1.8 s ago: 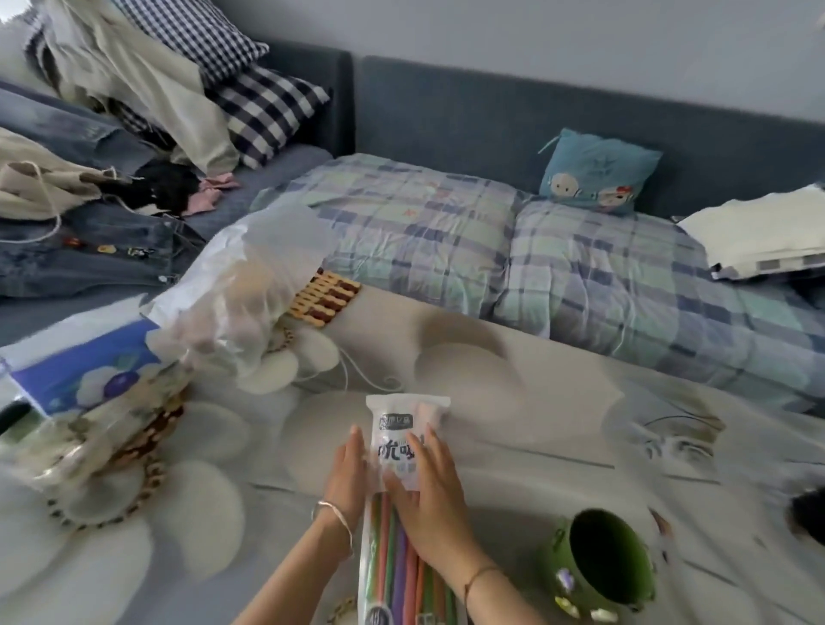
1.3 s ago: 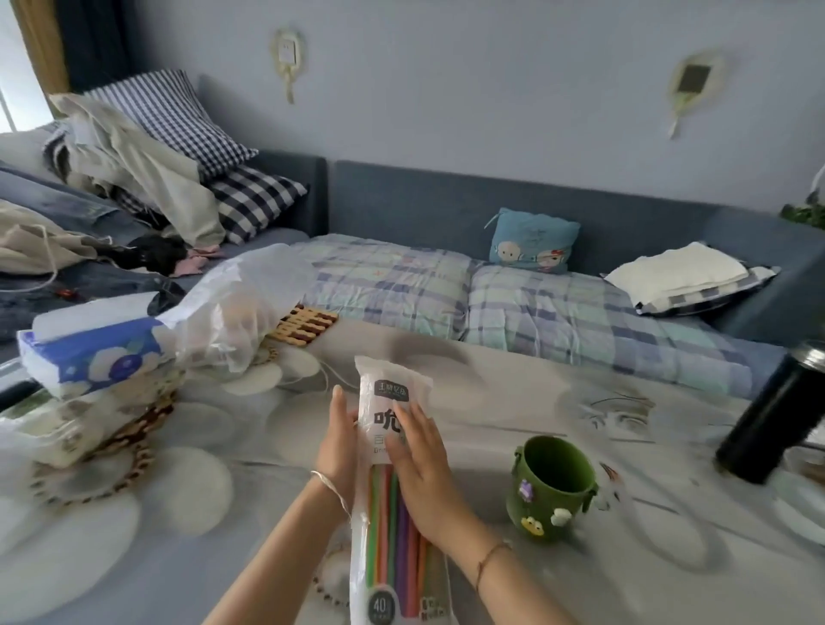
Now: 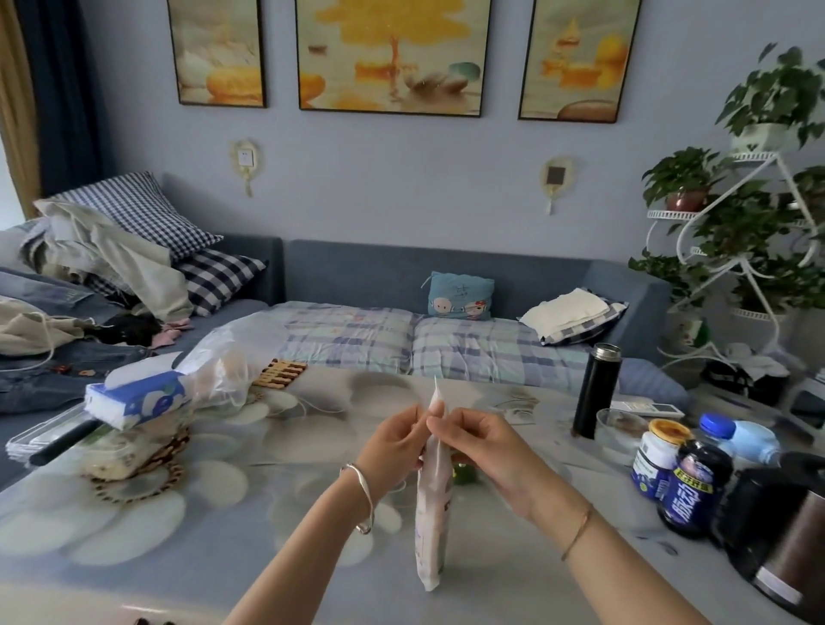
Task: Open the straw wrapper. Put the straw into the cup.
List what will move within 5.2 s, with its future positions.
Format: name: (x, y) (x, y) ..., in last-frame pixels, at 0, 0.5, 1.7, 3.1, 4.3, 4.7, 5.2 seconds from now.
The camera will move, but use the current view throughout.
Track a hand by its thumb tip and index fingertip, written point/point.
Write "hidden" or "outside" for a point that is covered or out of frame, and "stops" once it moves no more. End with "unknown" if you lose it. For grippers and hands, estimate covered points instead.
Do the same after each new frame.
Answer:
white plastic straw packet: (433, 487) (425, 484) (350, 399) (321, 434) (296, 439) (290, 452) (306, 437)
bunch of green and orange straws: hidden hidden hidden (440, 397) (475, 373) (515, 355) (503, 362)
left hand: (442, 402)/(445, 429) (422, 407)/(419, 430) (374, 365)/(407, 379) (370, 403)/(377, 408) (358, 405)/(365, 409) (356, 418)/(355, 430) (372, 411)/(370, 419)
right hand: (426, 420)/(429, 443) (422, 419)/(418, 441) (403, 367)/(403, 372) (451, 382)/(454, 389) (479, 350)/(471, 365) (524, 326)/(505, 347) (500, 337)/(492, 368)

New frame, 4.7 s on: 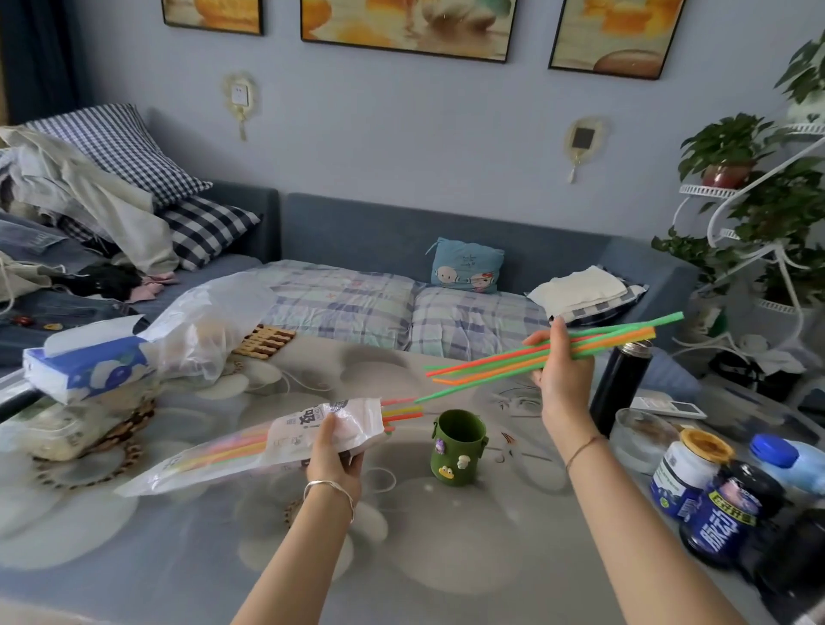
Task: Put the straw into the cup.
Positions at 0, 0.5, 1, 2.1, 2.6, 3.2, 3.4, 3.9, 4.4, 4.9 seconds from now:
white plastic straw packet: (260, 446) (281, 428) (286, 422) (257, 422) (270, 423) (286, 433) (298, 433) (300, 430) (290, 412) (293, 360)
bunch of green and orange straws: (544, 356) (524, 360) (496, 396) (494, 403) (494, 403) (494, 403) hidden hidden hidden hidden
bunch of pink, red and yellow straws: hidden hidden hidden (472, 394) (519, 385) (562, 341) (516, 357) (498, 384) (512, 384) (512, 384)
left hand: (340, 410)/(340, 421) (360, 402)/(358, 409) (363, 404)/(363, 405) (350, 387)/(350, 389) (357, 391)/(357, 394) (361, 405)/(362, 412) (370, 410)/(371, 412) (371, 408)/(373, 409) (377, 392)/(380, 394) (417, 399)/(394, 382)
right hand: (556, 318)/(529, 343) (521, 327)/(509, 364) (468, 409)/(466, 403) (498, 359)/(497, 376) (500, 348)/(485, 370) (534, 333)/(516, 364) (491, 357)/(485, 388) (484, 382)/(507, 381) (483, 385)/(469, 407) (471, 389)/(439, 388)

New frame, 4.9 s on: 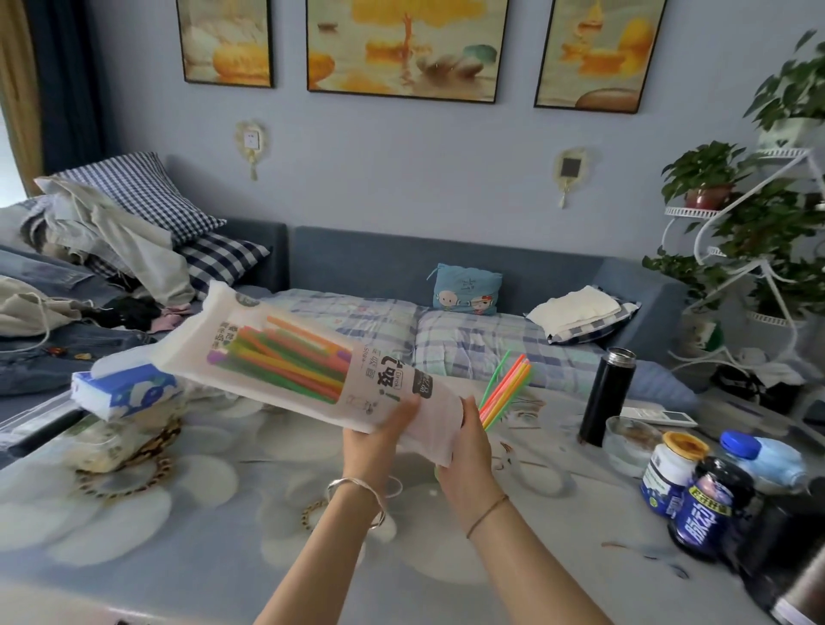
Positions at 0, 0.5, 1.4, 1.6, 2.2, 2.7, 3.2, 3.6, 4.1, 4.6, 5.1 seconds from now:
white plastic straw packet: (313, 370) (296, 414) (299, 443) (319, 431) (332, 432) (302, 442) (307, 444) (309, 439) (310, 428) (304, 432) (307, 435)
bunch of yellow, purple and blue straws: hidden hidden (466, 391) (477, 394) (490, 381) (529, 349) (480, 398) (486, 400) (493, 394) stops
bunch of blue, orange, green and pink straws: hidden hidden hidden hidden hidden hidden hidden hidden (439, 411) (457, 402) (483, 399)
left hand: (417, 401)/(398, 387) (364, 393)/(371, 391) (354, 410)/(360, 409) (376, 410)/(375, 410) (385, 410)/(381, 411) (361, 418)/(358, 423) (362, 422)/(360, 426) (364, 419)/(363, 422) (370, 403)/(369, 407) stops
right hand: (465, 395)/(437, 394) (440, 392)/(434, 404) (493, 366)/(494, 375) (459, 381)/(452, 389) (455, 371)/(446, 386) (512, 337)/(502, 360) (470, 381)/(481, 399) (484, 366)/(512, 352) (447, 385)/(448, 401) (477, 372)/(477, 389) (484, 368)/(483, 383)

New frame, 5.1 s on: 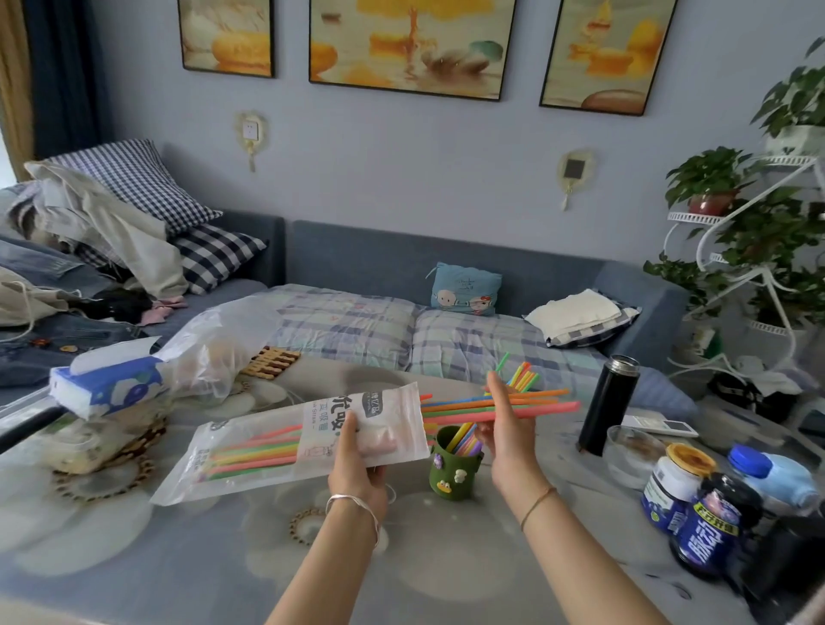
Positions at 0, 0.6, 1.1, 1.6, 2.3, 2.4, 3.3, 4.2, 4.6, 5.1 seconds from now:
white plastic straw packet: (297, 442) (320, 441) (298, 453) (311, 451) (315, 448) (313, 448) (314, 400) (274, 450) (281, 445) (306, 449)
bunch of blue, orange, green and pink straws: (483, 408) (489, 409) (525, 374) (525, 363) (478, 399) (477, 400) (483, 394) stops
bunch of green and pink straws: hidden hidden hidden hidden hidden hidden hidden (441, 425) (477, 416) (517, 394)
left hand: (360, 409)/(363, 414) (382, 416)/(382, 423) (360, 427)/(360, 433) (366, 429)/(365, 436) (368, 427)/(368, 433) (367, 426)/(366, 430) (388, 399)/(380, 401) (341, 417)/(344, 418) (348, 416)/(347, 419) (367, 423)/(364, 434)
right hand: (486, 376)/(484, 392) (446, 390)/(440, 404) (516, 352)/(504, 370) (512, 347)/(500, 372) (454, 390)/(469, 408) (460, 374)/(477, 388) (474, 395)/(453, 401) (484, 404)/(485, 422) (487, 395)/(472, 417) (506, 374)/(488, 395)

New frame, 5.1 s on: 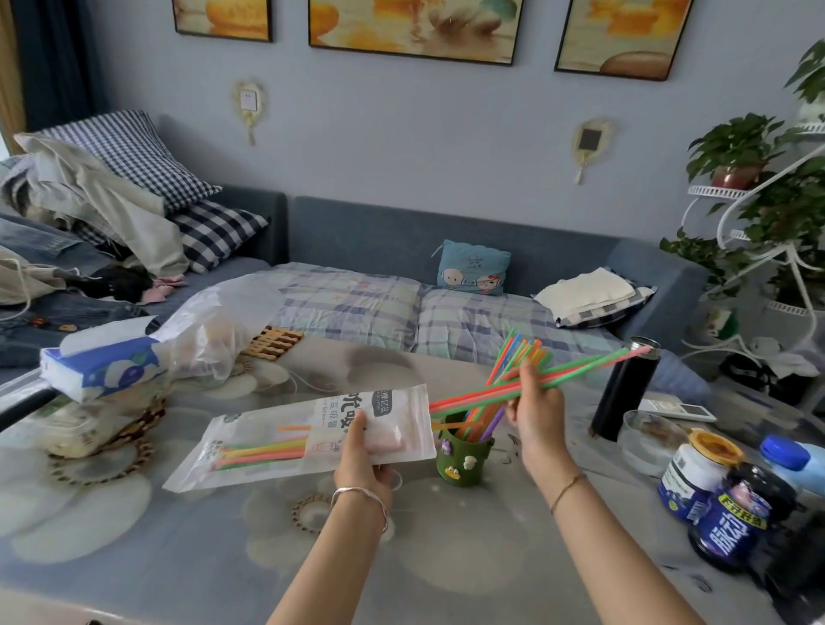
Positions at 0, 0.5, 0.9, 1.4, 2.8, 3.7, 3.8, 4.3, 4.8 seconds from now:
white plastic straw packet: (307, 437) (307, 431) (321, 428) (312, 418) (325, 433) (324, 427) (325, 426) (317, 421) (331, 389)
bunch of green and pink straws: (535, 380) (526, 365) (493, 383) (487, 385) hidden hidden hidden hidden hidden
pair of orange and yellow straws: hidden hidden hidden (446, 419) (527, 407) (514, 380) (504, 385) (500, 386) hidden
left hand: (371, 409)/(369, 421) (369, 410)/(365, 418) (380, 412)/(381, 419) (373, 401)/(366, 399) (378, 415)/(379, 415) (381, 416)/(378, 412) (380, 415)/(378, 413) (375, 411)/(372, 403) (409, 420)/(394, 407)
right hand: (523, 358)/(503, 381) (517, 344)/(514, 386) (468, 389)/(492, 412) (477, 398)/(485, 413) (497, 394)/(481, 410) (488, 401)/(493, 396) (489, 400)/(487, 404) (499, 418)/(502, 423) (464, 450)/(446, 437)

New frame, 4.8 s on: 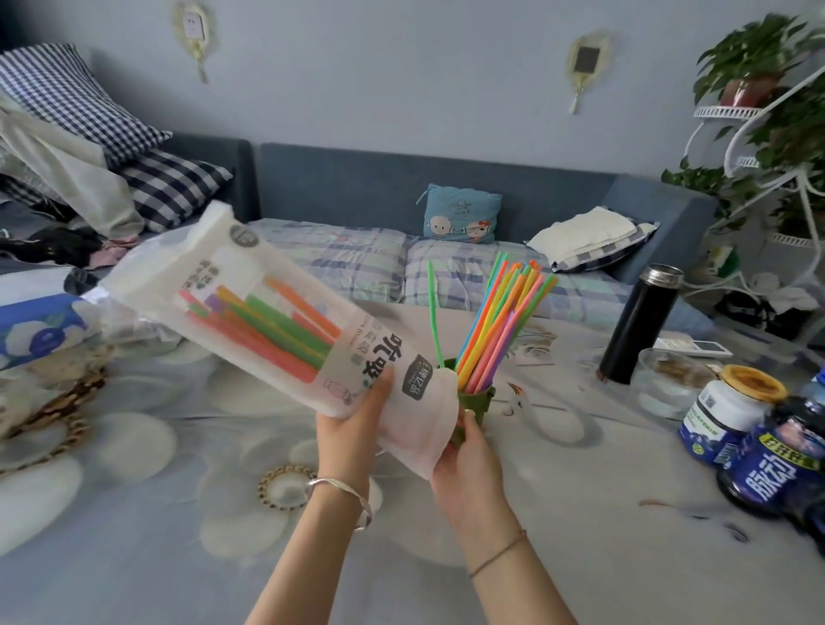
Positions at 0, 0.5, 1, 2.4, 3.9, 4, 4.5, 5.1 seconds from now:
white plastic straw packet: (286, 338) (258, 406) (286, 407) (250, 413) (258, 407) (263, 411) (275, 411) (295, 415)
bunch of green, pink and orange straws: hidden (438, 386) (505, 397) (493, 318) stops
bunch of pink, green, yellow and orange straws: hidden hidden hidden hidden (430, 398) (440, 396) (478, 401) (520, 402)
left hand: (389, 371)/(370, 356) (325, 378)/(331, 371) (350, 384)/(359, 375) (316, 382)/(324, 375) (330, 380)/(336, 374) (331, 382)/(339, 372) (342, 386)/(348, 377) (362, 393)/(363, 384)
right hand: (460, 403)/(437, 389) (489, 372)/(486, 382) (521, 367)/(503, 386) (457, 312)/(479, 343) (469, 377)/(466, 394) (487, 368)/(481, 387) (497, 359)/(481, 390) (468, 371)/(458, 391)

